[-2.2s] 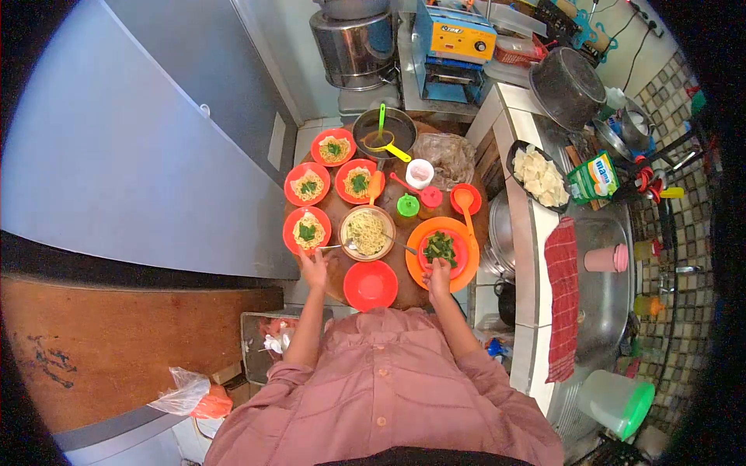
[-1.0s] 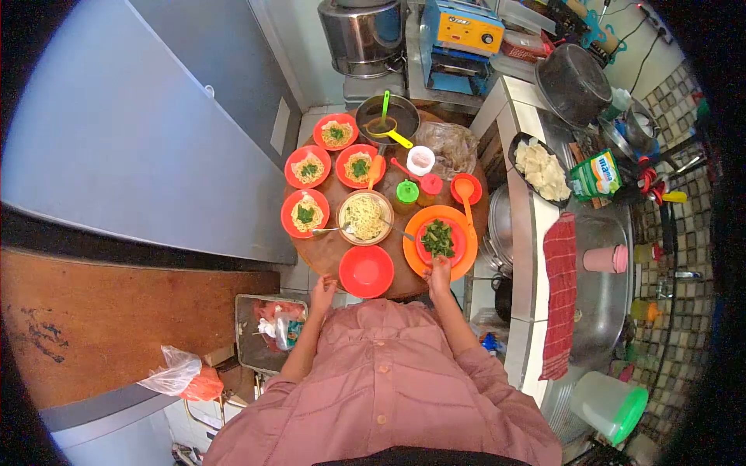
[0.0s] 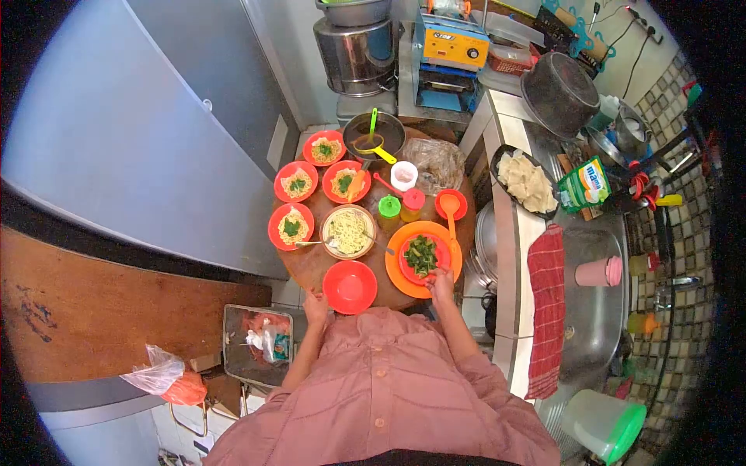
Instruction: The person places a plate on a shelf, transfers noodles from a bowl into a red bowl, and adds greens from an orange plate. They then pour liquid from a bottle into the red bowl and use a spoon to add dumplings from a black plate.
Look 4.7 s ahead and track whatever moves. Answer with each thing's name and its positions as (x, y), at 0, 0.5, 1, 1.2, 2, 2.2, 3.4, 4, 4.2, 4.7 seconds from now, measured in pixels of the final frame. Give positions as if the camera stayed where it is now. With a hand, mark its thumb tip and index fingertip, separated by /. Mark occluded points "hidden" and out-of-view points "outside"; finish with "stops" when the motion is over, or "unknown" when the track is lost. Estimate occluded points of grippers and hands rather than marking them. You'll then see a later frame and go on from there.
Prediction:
left hand: (324, 294)/(312, 286) (321, 295)/(310, 290) (320, 295)/(310, 292) (320, 295)/(310, 292) (311, 285)/(301, 284) (310, 281)/(299, 284) (323, 286)/(297, 280) (317, 292)/(296, 290) (310, 314)/(287, 309) (294, 369)/(280, 352)
right hand: (434, 269)/(440, 265) (440, 271)/(446, 266) (440, 274)/(445, 269) (441, 274)/(446, 270) (443, 265)/(449, 261) (448, 267)/(453, 263) (455, 273)/(460, 269) (445, 287)/(450, 284) (435, 300)/(440, 296) (414, 384)/(420, 378)

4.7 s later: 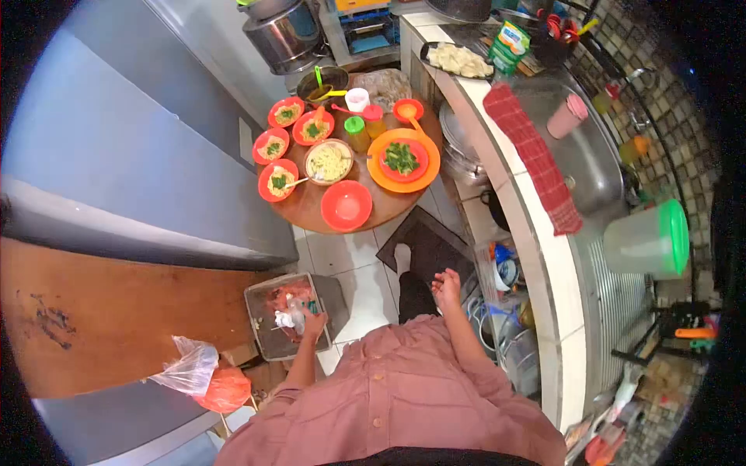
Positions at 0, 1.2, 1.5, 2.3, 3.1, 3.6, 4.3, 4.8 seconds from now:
clear glass sauce bottle: hidden (605, 447) (605, 447) (619, 439) (431, 260) (369, 158) (323, 125) (335, 153)
left hand: (324, 314)/(306, 305) (390, 398)/(376, 387) (380, 412)/(367, 403) (379, 421)/(363, 413) (334, 366)/(316, 363) (315, 311)/(299, 309) (297, 266)/(284, 263) (305, 229)/(293, 222)
right hand: (443, 273)/(447, 268) (579, 438)/(585, 434) (599, 444)/(597, 453) (615, 430)/(625, 432) (425, 271)/(442, 234) (369, 179)/(386, 140) (330, 135)/(338, 94) (348, 170)/(337, 144)

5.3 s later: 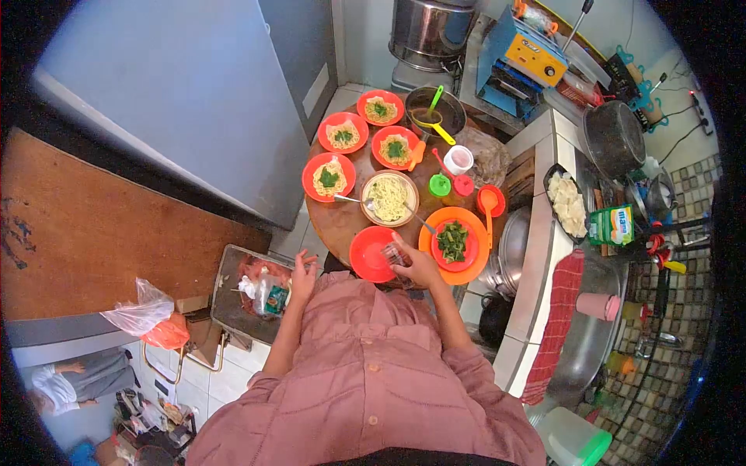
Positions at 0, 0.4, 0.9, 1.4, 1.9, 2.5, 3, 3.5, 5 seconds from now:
clear glass sauce bottle: (395, 256) (396, 261) (393, 263) (395, 263) (394, 260) (401, 260) (417, 256) (407, 257) (338, 209)
left hand: (313, 263)/(306, 250) (311, 265)/(303, 253) (307, 264)/(300, 253) (304, 269)/(297, 258) (302, 269)/(296, 258) (300, 268)/(293, 257) (301, 269)/(294, 258) (305, 269)/(299, 257) (314, 214)/(307, 201)
right hand: (394, 270)/(397, 234) (391, 269)/(397, 234) (389, 267)/(398, 237) (390, 266)/(399, 235) (392, 266)/(399, 236) (399, 275)/(409, 239) (410, 271)/(439, 237) (399, 271)/(430, 234) (378, 233)/(393, 224)

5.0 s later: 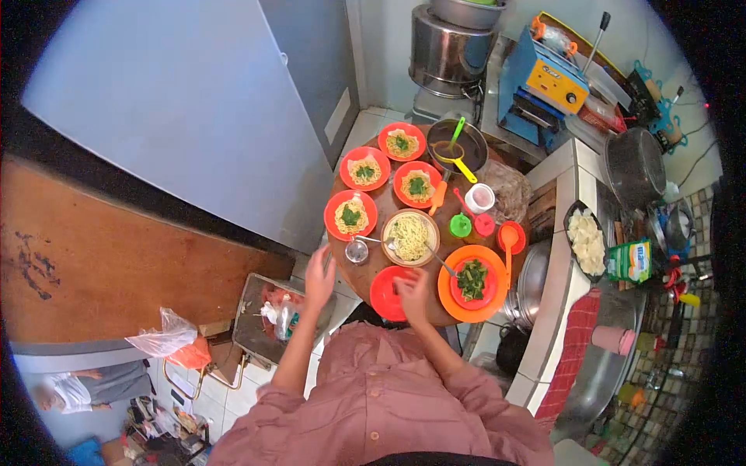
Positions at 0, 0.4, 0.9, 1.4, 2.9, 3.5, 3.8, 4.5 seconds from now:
metal spoon: (374, 240) (374, 240) (392, 230) (402, 232) (394, 235) stops
long metal fork: (441, 260) (439, 255) (442, 245) (443, 241) (441, 257) (448, 250) (443, 241) (443, 242)
left hand: (334, 260)/(328, 246) (375, 240)/(363, 231) (384, 227)/(382, 222) (398, 233)/(396, 226) (390, 230)/(388, 232) (394, 227)/(390, 229) (389, 227)/(385, 228) (398, 236)/(395, 237)
right hand: (397, 278)/(412, 268) (450, 266)/(451, 263) (455, 251)/(453, 247) (455, 249)/(454, 245) (469, 269)/(460, 267) (480, 260)/(470, 256) (460, 251)/(458, 246) (461, 239)/(456, 239)

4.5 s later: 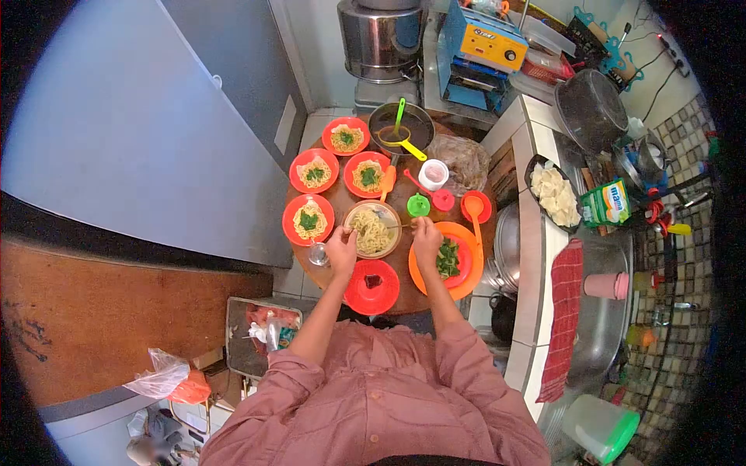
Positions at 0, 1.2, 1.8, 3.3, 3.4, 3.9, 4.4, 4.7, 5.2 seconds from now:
metal spoon: (353, 231) (352, 226) (349, 222) (292, 97) (279, 90) (220, 254) (313, 348) (342, 320) (350, 297)
long metal fork: (401, 226) (412, 234) (423, 219) (486, 94) (494, 86) (514, 138) (468, 265) (424, 296) (386, 308)
clump of noodles: (371, 230) (375, 229) (376, 218) (383, 112) (382, 104) (385, 194) (380, 320) (372, 316) (371, 296)
left hand: (354, 229)/(351, 231) (351, 227)/(345, 230) (339, 220)/(332, 225) (262, 93)/(250, 108) (245, 81)/(233, 99) (153, 245)/(148, 252) (272, 350)/(266, 365) (330, 317)/(324, 320) (342, 293)/(339, 296)
right hand: (419, 219)/(414, 220) (449, 235)/(435, 237) (471, 218)/(453, 220) (583, 108)/(553, 95) (597, 103)/(566, 88) (621, 154)/(592, 137) (564, 251)/(529, 248) (473, 281)/(453, 280) (391, 314)/(390, 310)

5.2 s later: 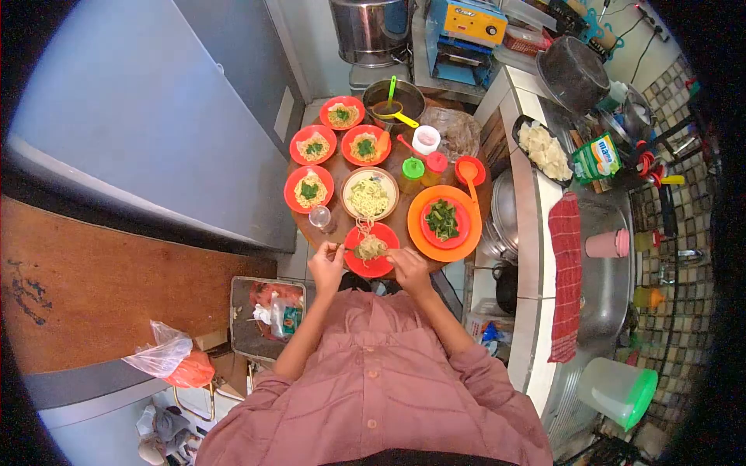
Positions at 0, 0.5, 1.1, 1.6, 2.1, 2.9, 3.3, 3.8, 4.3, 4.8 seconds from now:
metal spoon: (350, 249) (349, 253) (357, 252) (359, 252) (360, 248) (354, 248) (353, 247) (349, 233) (361, 242) (355, 248)
long metal fork: (386, 255) (382, 266) (392, 248) (397, 246) (392, 244) (396, 243) (393, 239) (387, 229) (383, 252) (391, 248)
left hand: (342, 245)/(340, 249) (340, 251)/(338, 254) (351, 253)/(350, 258) (359, 255)/(356, 258) (356, 250)/(354, 255) (349, 247)/(346, 252) (347, 246)/(344, 251) (341, 235)/(339, 240) (352, 238)/(349, 240) (351, 254)/(348, 250)
right hand: (391, 261)/(389, 256) (385, 280)/(387, 271) (417, 241)/(411, 242) (422, 240)/(416, 241) (418, 239)/(412, 240) (417, 242)/(415, 241) (421, 237)/(417, 238) (418, 231)/(409, 229) (396, 267)/(392, 260) (405, 257)/(403, 250)

